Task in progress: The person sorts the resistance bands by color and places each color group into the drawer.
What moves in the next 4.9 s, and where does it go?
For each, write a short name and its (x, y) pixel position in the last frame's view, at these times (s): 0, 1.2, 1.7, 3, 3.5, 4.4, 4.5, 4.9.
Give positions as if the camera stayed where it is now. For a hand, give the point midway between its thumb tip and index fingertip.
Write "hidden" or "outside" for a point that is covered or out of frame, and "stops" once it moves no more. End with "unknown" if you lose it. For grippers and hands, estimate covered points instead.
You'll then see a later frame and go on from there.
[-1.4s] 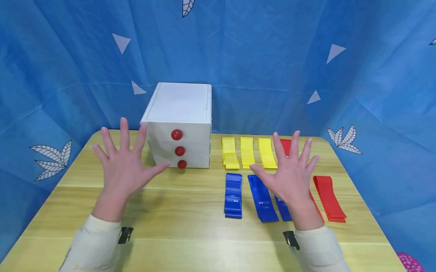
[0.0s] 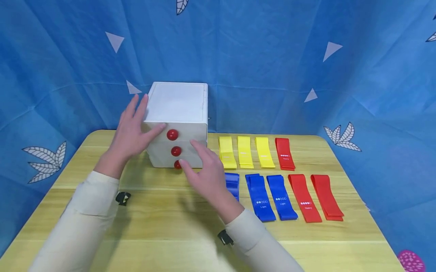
white drawer with red knob: (175, 133) (173, 131) (174, 133) (171, 140) (170, 146) (169, 155) stops
left hand: (157, 110) (155, 109) (154, 108) (150, 109) stops
right hand: (188, 149) (170, 133) (171, 135) (170, 149) (170, 158) (169, 177) stops

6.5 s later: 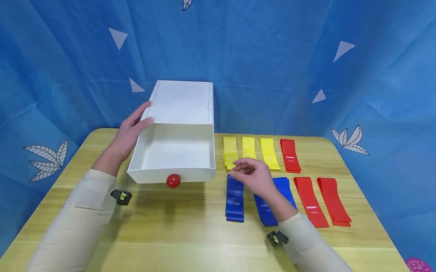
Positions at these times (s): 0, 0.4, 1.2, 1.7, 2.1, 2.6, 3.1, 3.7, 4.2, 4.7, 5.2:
blue resistance band: (235, 199) (235, 199) (235, 198) (235, 199) (235, 197) (236, 187) (243, 165) (246, 141) (242, 118) (203, 116) (156, 140)
right hand: (233, 168) (236, 169) (237, 176) (237, 179) (239, 178) (246, 171) (253, 157) (263, 130) (262, 103) (219, 97) (166, 124)

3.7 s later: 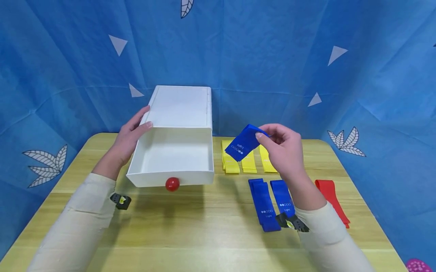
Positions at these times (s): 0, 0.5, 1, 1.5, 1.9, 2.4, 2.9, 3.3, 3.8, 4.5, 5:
blue resistance band: (243, 143) (239, 120) (201, 119) (155, 143) (156, 152) (169, 154) (178, 156) (181, 155) stops
right hand: (260, 132) (258, 105) (216, 100) (165, 126) (165, 136) (176, 138) (188, 141) (197, 142) (216, 138) (245, 152) (255, 165)

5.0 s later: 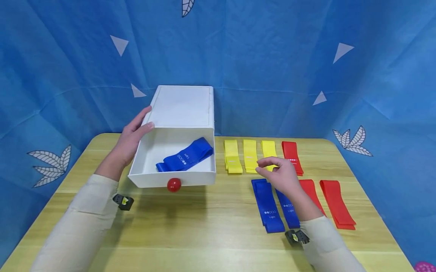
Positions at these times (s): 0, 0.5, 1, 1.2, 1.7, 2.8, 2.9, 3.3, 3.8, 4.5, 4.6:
blue resistance band: (267, 206) (267, 206) (267, 206) (266, 205) (267, 204) (267, 202) (266, 199) (264, 187) (256, 162) (232, 123) (224, 120)
right hand: (258, 165) (262, 179) (263, 184) (261, 183) (260, 180) (266, 180) (267, 178) (270, 168) (266, 146) (248, 101) (240, 98)

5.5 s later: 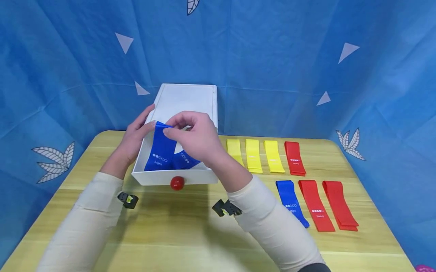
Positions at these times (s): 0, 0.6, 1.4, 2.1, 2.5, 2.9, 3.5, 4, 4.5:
blue resistance band: (161, 148) (178, 155) (183, 158) stops
right hand: (168, 128) (189, 135) (205, 135) (237, 137) (257, 142) (271, 151) (283, 163) (286, 172) (285, 179)

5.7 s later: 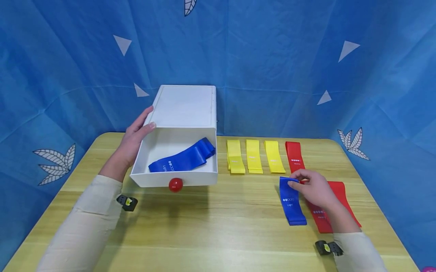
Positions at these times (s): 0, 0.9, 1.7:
blue resistance band: (291, 201) (278, 170) (248, 113)
right hand: (289, 181) (286, 159) (262, 90)

